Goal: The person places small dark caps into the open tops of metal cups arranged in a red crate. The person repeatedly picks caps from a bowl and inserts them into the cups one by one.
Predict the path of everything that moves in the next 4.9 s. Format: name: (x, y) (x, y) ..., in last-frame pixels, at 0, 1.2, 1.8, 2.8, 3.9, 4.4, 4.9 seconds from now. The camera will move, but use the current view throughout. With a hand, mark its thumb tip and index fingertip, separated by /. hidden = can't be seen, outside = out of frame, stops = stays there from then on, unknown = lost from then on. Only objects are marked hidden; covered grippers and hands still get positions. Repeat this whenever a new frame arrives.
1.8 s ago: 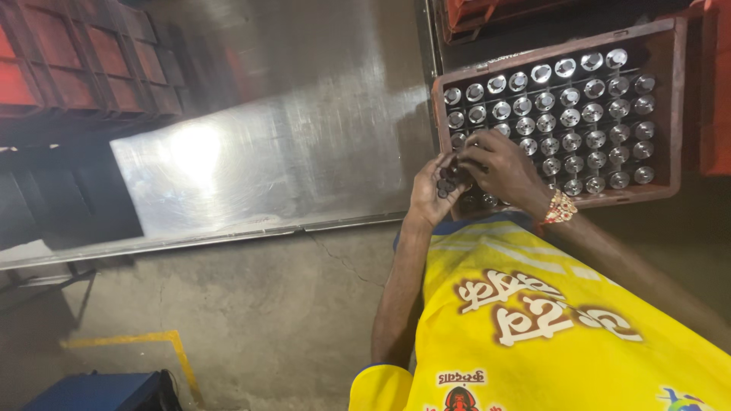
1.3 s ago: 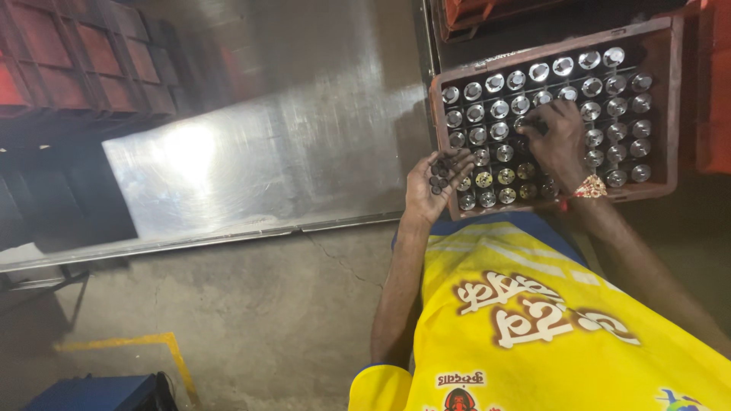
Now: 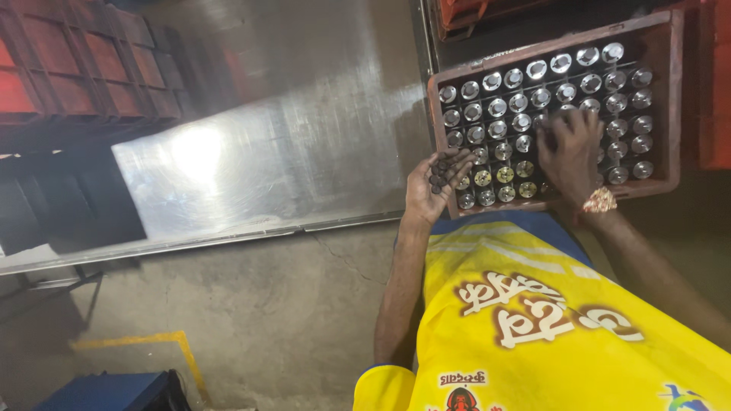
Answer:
handful of small dark caps: (441, 174) (450, 178) (448, 174) (448, 180) (457, 176) (456, 174) (450, 176)
left hand: (433, 156)/(455, 152) (445, 152)/(476, 150) (437, 146)/(471, 140) (444, 155)/(465, 154) (447, 152)/(477, 143) (449, 156)/(464, 155) (443, 157)/(459, 156)
right hand: (538, 134)/(547, 129) (573, 117)/(586, 112) (494, 151)/(495, 144) (580, 124)/(588, 120) (469, 189)/(465, 169) (585, 122)/(594, 117) (583, 136)/(588, 120)

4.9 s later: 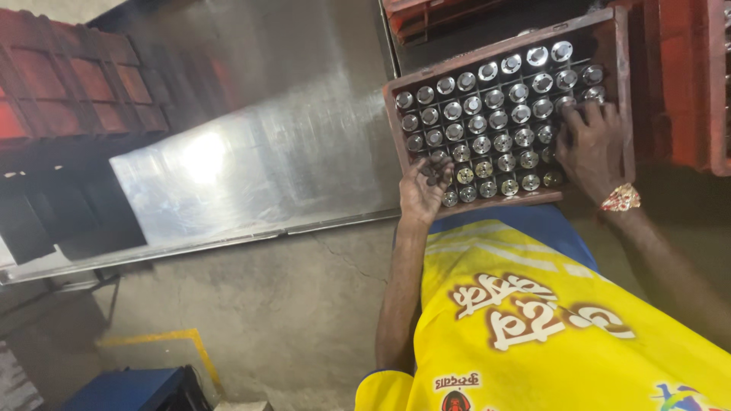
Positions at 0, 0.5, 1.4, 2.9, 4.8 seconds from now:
handful of small dark caps: (429, 175) (450, 173) (442, 172) (401, 170) hidden
left hand: (422, 156)/(438, 154) (433, 147)/(462, 145) (430, 152)/(454, 148) (383, 155)/(405, 142) (380, 161)/(393, 156)
right hand: (561, 128)/(565, 112) (458, 176)/(455, 164) (602, 125)/(605, 112) (454, 174)/(447, 163) unknown

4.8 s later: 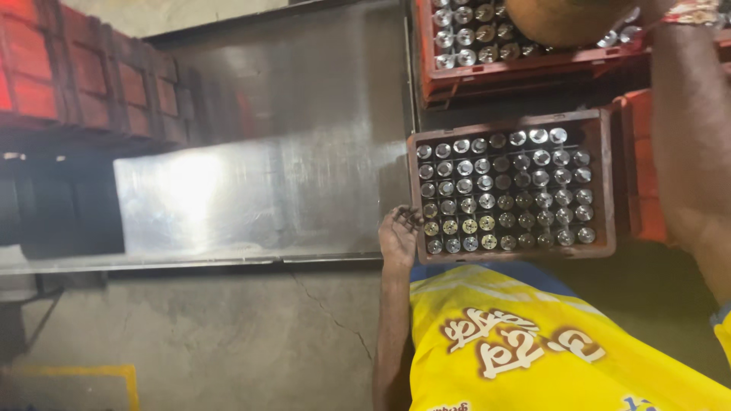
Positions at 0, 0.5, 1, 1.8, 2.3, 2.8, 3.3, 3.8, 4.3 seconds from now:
handful of small dark caps: hidden hidden (669, 2) (495, 169) (484, 182) (516, 209) (440, 202) (415, 222) (404, 220)
left hand: (393, 204)/(405, 202) (398, 201)/(411, 199) (430, 174)/(451, 171) (460, 155)/(478, 146) (460, 162)/(480, 154) (509, 176)/(534, 173) (430, 186)/(450, 181) (400, 207)/(416, 199) (388, 208)/(401, 199)

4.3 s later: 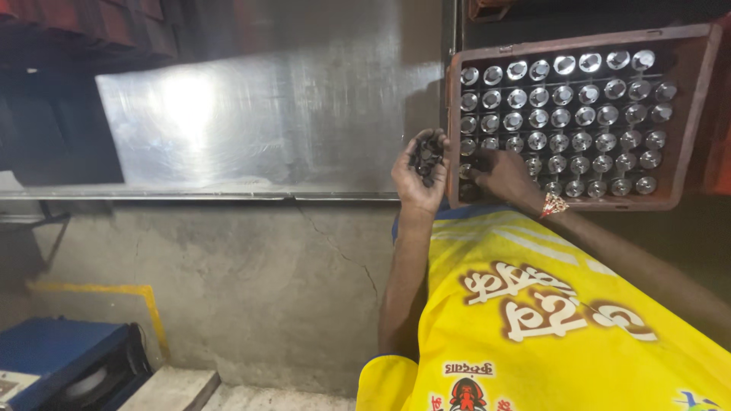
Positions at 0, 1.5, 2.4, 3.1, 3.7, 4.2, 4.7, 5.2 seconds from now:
handful of small dark caps: (427, 158) (425, 178) (422, 174) (416, 168) (418, 168) (413, 169) (414, 171) (427, 151)
left hand: (410, 143)/(426, 134) (419, 154)/(425, 165) (416, 153)/(422, 162) (413, 148)/(418, 157) (413, 147)/(418, 157) (409, 149)/(414, 158) (410, 149)/(415, 158) (410, 134)/(427, 131)
right hand: (468, 173)/(470, 159) (491, 162)/(496, 164) (525, 142)/(528, 130) (514, 151)/(521, 141) (503, 164)/(503, 142) (493, 195)/(497, 171) (493, 161)/(488, 131) (442, 187)/(440, 174)

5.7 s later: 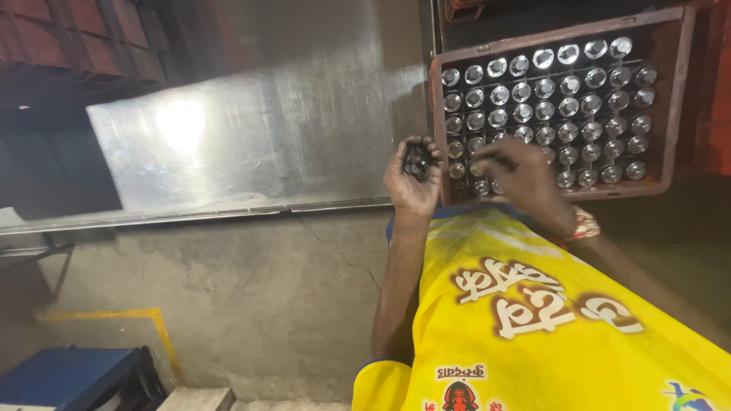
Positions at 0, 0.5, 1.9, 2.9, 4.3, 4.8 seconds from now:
handful of small dark caps: (417, 160) (412, 161) (414, 159) (433, 149) (433, 152) (440, 158)
left hand: (400, 145)/(412, 141) (398, 147)/(408, 144) (400, 143)/(410, 141) (415, 136)/(439, 119) (418, 136)/(439, 127) (431, 137)/(455, 122)
right hand: (483, 167)/(479, 157) (528, 133)/(531, 126) (465, 143)/(467, 142) (459, 156)/(458, 143) (529, 144)/(533, 135) (467, 157)/(469, 145)

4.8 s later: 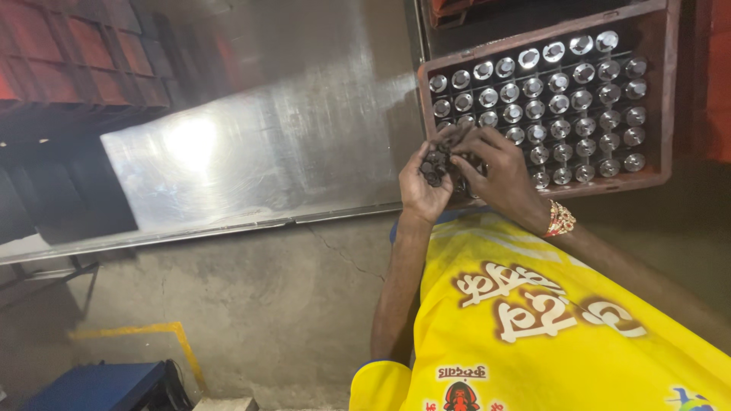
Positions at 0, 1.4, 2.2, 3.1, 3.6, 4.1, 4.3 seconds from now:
left hand: (425, 143)/(447, 127) (433, 149)/(455, 140) (432, 147)/(461, 136) (439, 143)/(470, 130) (440, 150)/(467, 139) stops
right hand: (459, 162)/(460, 149) (467, 157)/(463, 145) (582, 133)/(590, 130) (475, 181)/(477, 165) (584, 140)/(590, 133) (619, 123)/(615, 121) (614, 127)/(612, 124)

